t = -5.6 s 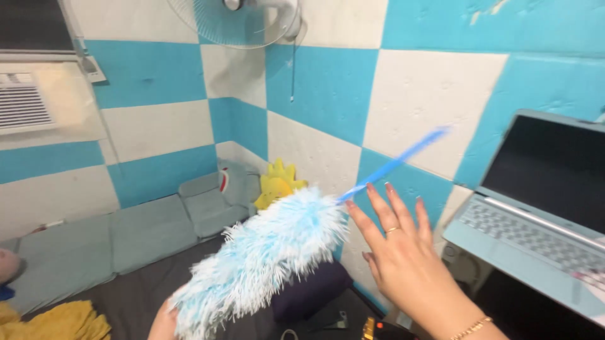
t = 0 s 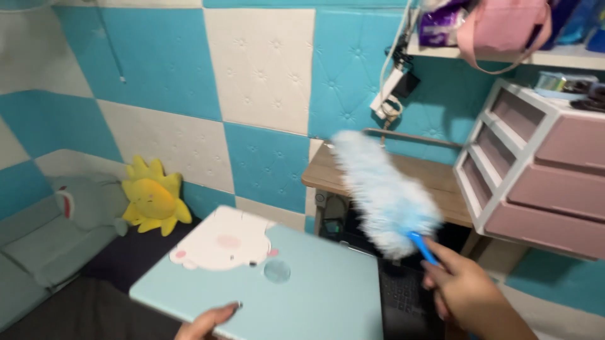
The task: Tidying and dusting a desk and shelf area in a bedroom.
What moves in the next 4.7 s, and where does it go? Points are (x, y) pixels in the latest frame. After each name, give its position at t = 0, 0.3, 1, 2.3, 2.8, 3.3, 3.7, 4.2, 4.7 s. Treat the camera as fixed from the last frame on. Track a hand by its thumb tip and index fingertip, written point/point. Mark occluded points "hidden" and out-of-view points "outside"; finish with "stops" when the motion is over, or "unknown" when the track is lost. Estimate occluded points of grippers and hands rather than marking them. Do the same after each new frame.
fluffy blue and white duster: (388, 198) (368, 177) (282, 205) (179, 286) (297, 279) (538, 266) outside outside outside
pink three-drawer organizer with accessories: (539, 170) (539, 170) (539, 170) (539, 170) (539, 170) (539, 170) outside outside outside
right hand: (427, 265)/(425, 245) (386, 235)/(390, 213) (295, 285)/(305, 263) (227, 333)/(237, 321) unknown

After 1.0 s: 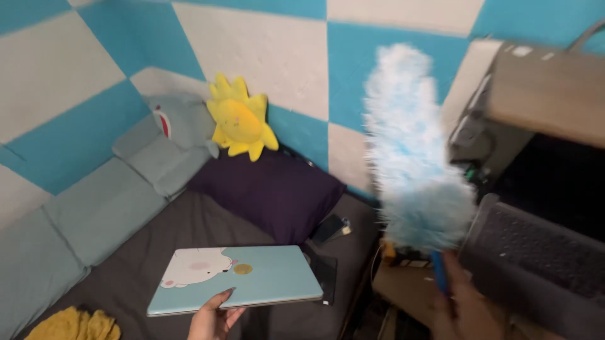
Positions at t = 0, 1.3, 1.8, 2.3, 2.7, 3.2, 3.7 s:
fluffy blue and white duster: (416, 165) (269, 232) (425, 264) outside hidden hidden hidden
right hand: (438, 284)/(452, 254) (322, 290)/(331, 279) unknown

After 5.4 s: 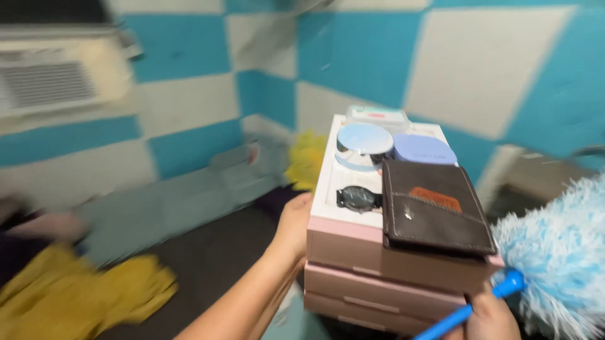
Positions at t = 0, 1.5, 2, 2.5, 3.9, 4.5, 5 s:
fluffy blue and white duster: hidden hidden (355, 226) (440, 213) outside outside outside
pink three-drawer organizer with accessories: (392, 236) (258, 254) (261, 259) (261, 259) hidden hidden hidden
left hand: (325, 196)/(333, 204) (241, 286)/(244, 288) (234, 295)/(234, 296) (333, 177)/(323, 166) (533, 148)/(523, 156) (544, 136)/(539, 148) (553, 145)/(549, 155)

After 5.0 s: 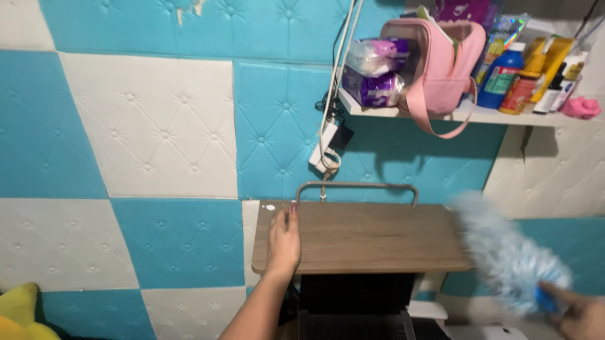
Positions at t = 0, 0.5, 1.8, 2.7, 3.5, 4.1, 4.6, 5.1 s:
fluffy blue and white duster: (509, 257) (516, 234) (454, 254) (442, 254) (329, 256) (472, 235) (433, 193) (407, 164)
left hand: (293, 208)/(292, 212) (301, 210)/(297, 214) (300, 209)/(292, 208) (305, 212)/(295, 209) (307, 219)/(299, 215) (306, 220)/(296, 218) (362, 206)/(347, 205) (378, 204)/(358, 198)
right hand: (546, 309)/(541, 280) (551, 278)/(545, 249) (497, 318)/(496, 288) (461, 313)/(459, 289) (372, 320)/(367, 284) (554, 274)/(558, 255) unknown

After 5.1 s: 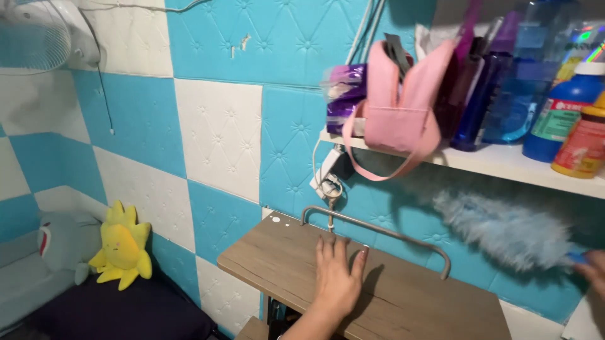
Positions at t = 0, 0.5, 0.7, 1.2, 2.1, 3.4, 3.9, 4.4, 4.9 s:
fluffy blue and white duster: (501, 229) (439, 244) (506, 218) (469, 254) (454, 308) (345, 217) (275, 233) outside (303, 313)
left hand: (363, 253)/(348, 239) (379, 265)/(365, 236) (383, 271)/(370, 240) (391, 286)/(382, 246) (385, 276)/(367, 239) (223, 211)/(227, 214) (218, 203)/(230, 209) (257, 217)/(260, 208) (265, 221)/(270, 215)
right hand: (569, 263)/(573, 268) (566, 264)/(569, 266) (582, 265)/(594, 267) outside outside (461, 282)/(472, 287) (319, 285)/(334, 294) outside outside

